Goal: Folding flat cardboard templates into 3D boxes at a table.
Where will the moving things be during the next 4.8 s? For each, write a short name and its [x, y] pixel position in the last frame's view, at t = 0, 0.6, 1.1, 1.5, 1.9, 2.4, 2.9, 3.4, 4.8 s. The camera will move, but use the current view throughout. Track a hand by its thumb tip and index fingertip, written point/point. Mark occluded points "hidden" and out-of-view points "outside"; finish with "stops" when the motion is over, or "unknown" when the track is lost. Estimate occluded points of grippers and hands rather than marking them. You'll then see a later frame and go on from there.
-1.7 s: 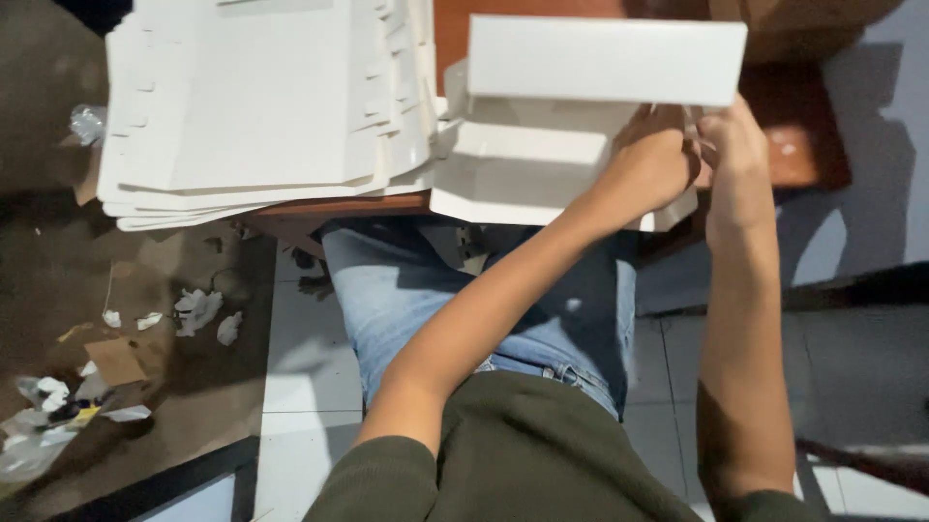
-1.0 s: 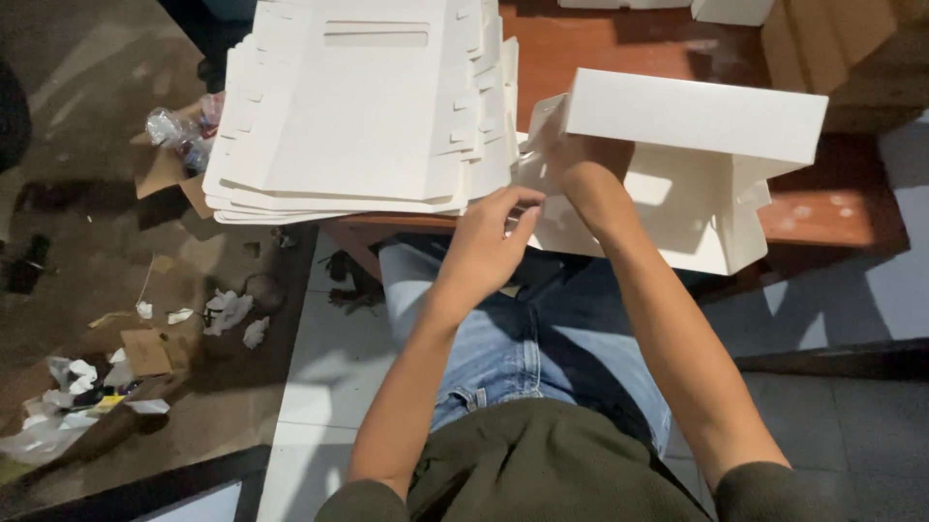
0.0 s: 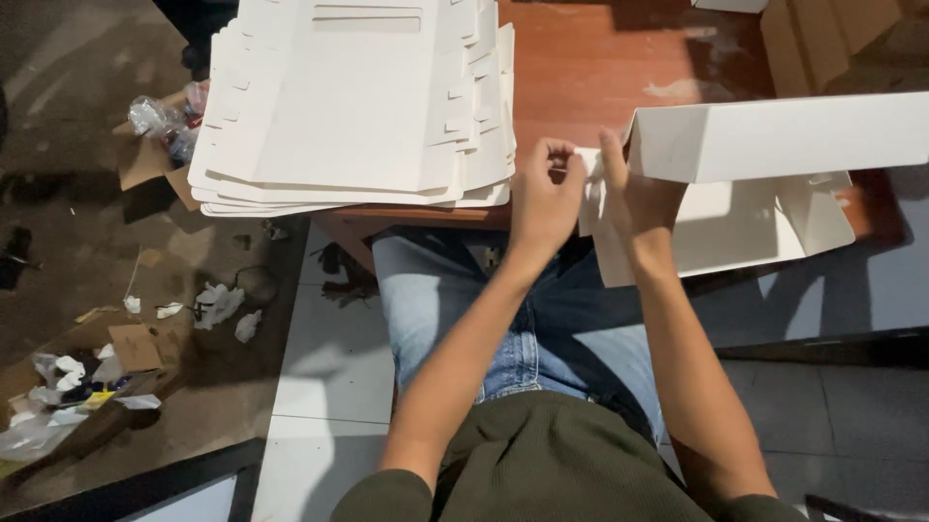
white cardboard box with window lid: [748, 181] [734, 183] [725, 187] [725, 186] [725, 192] [727, 190] [719, 190] [721, 191] [698, 135]
left hand: [580, 159]/[574, 155] [603, 170]/[601, 170] [608, 180]/[606, 187] [595, 179]/[590, 188] [597, 176]/[591, 185] [607, 175]/[603, 185] [599, 177]/[594, 192] [601, 174]/[596, 189] [582, 142]/[570, 106]
right hand: [619, 126]/[656, 117] [626, 164]/[662, 163] [618, 177]/[616, 181] [590, 187]/[622, 174] [590, 198]/[627, 183] [609, 190]/[642, 178] [583, 193]/[620, 175] [600, 185]/[628, 168] [623, 175]/[624, 139]

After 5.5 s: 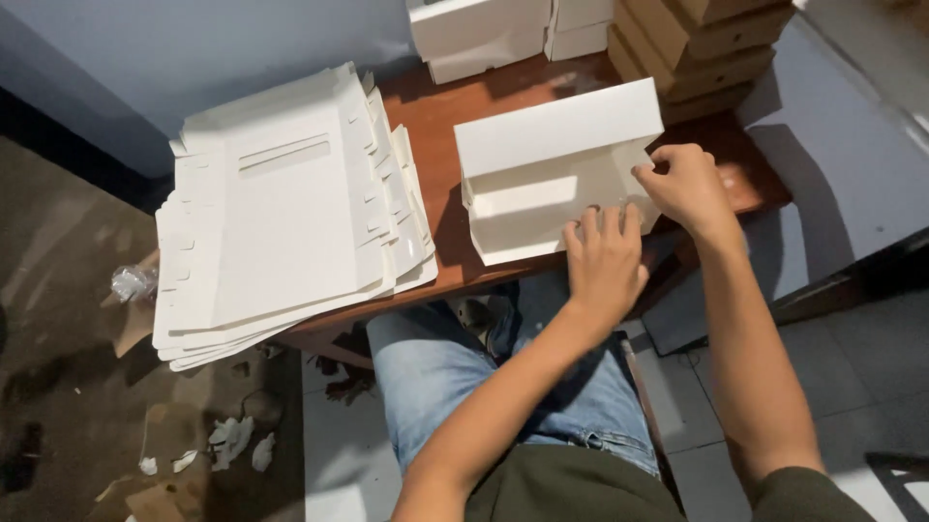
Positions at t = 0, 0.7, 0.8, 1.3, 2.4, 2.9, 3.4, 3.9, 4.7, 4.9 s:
white cardboard box with window lid: [559, 171] [541, 146] [543, 131] [536, 126] [535, 145] [539, 151] [544, 147] [549, 129] [565, 143] [573, 147]
left hand: [635, 257]/[631, 215] [609, 219]/[602, 219] [597, 210]/[590, 214] [600, 173]/[590, 177] [627, 185]/[626, 184] [512, 189]/[522, 171] [430, 188]/[426, 169] [486, 194]/[469, 191] [480, 190]/[476, 169] [484, 186]/[481, 165]
right hand: [644, 173]/[649, 170] [632, 161]/[631, 167] [635, 161]/[633, 165] [611, 181]/[609, 187] [635, 191]/[626, 166] [622, 213]/[639, 174] [431, 207]/[462, 197] [489, 203]/[502, 206] [525, 219]/[523, 225] [506, 232]/[498, 224]

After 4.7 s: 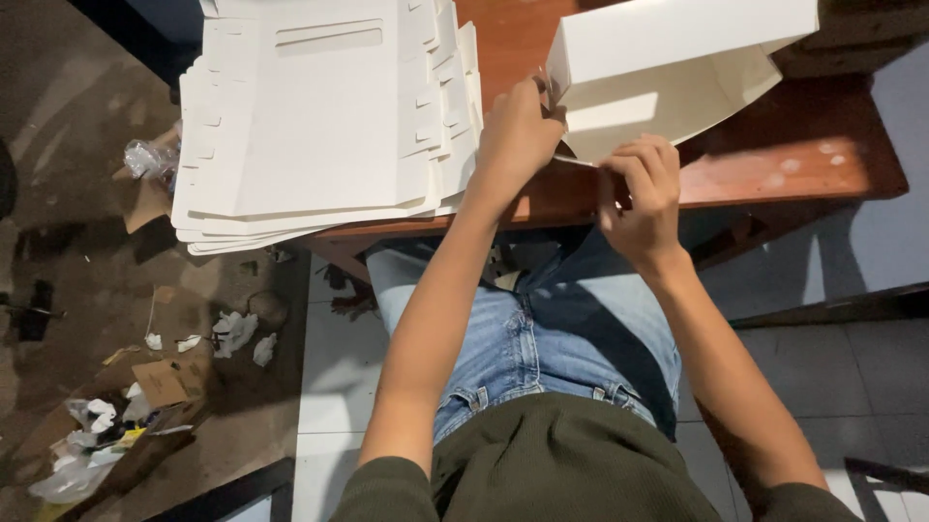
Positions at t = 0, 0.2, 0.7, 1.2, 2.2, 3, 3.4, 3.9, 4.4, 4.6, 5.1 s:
white cardboard box with window lid: [675, 80] [681, 87] [674, 89] [638, 79] [646, 77] [634, 75] [636, 73] [633, 67] [650, 69] [658, 73] [675, 69]
left hand: [556, 120]/[555, 95] [560, 117]/[561, 92] [565, 121]/[550, 94] [540, 124]/[510, 93] [557, 163]/[532, 137] [561, 145]/[534, 146] [569, 140]/[541, 139] [567, 145]/[541, 130] [555, 150]/[562, 140] [553, 159]/[560, 137] [572, 137]/[520, 88]
right hand: [606, 163]/[602, 169] [577, 174]/[571, 163] [603, 169]/[609, 182] [622, 164]/[620, 176] [577, 151]/[576, 150] [581, 156]/[575, 152] [578, 153]/[573, 145] [571, 158]/[558, 137] [572, 154]/[558, 136] [571, 160]/[557, 131] [670, 132]/[671, 106]

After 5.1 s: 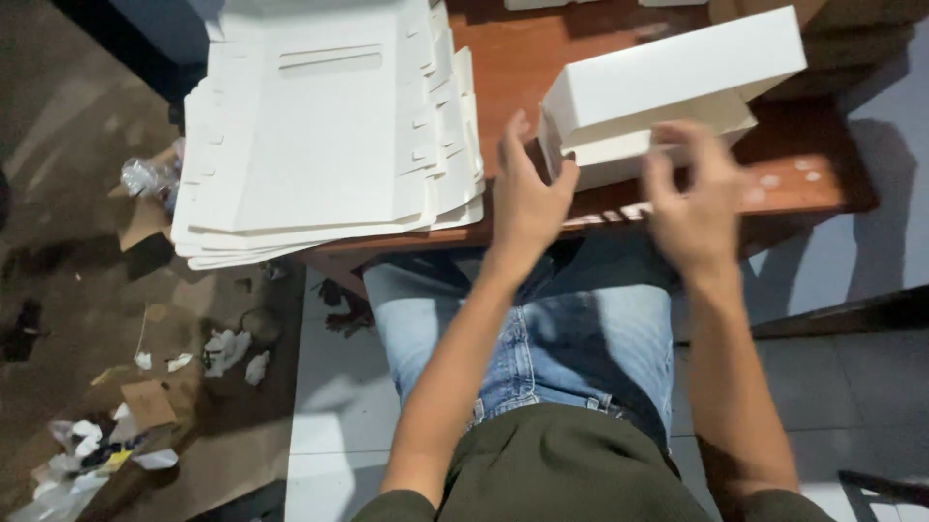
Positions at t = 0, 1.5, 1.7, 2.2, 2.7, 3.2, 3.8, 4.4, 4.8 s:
white cardboard box with window lid: [665, 99] [644, 129] [642, 161] [633, 174] [618, 165] [624, 157] [640, 163] [626, 154] [617, 155]
left hand: [569, 160]/[519, 114] [543, 126]/[546, 90] [536, 181]/[553, 120] [536, 231]/[564, 155] [512, 207]/[492, 183] [510, 208]/[513, 201] [606, 208]/[598, 146] [624, 200]/[643, 127] [597, 223]/[644, 151]
right hand: [662, 156]/[662, 133] [729, 136]/[718, 122] [725, 162]/[712, 132] [729, 210]/[742, 152] [671, 200]/[695, 136] [670, 195]/[705, 122] [711, 205]/[781, 107] [696, 193]/[705, 181] [712, 208]/[744, 174]

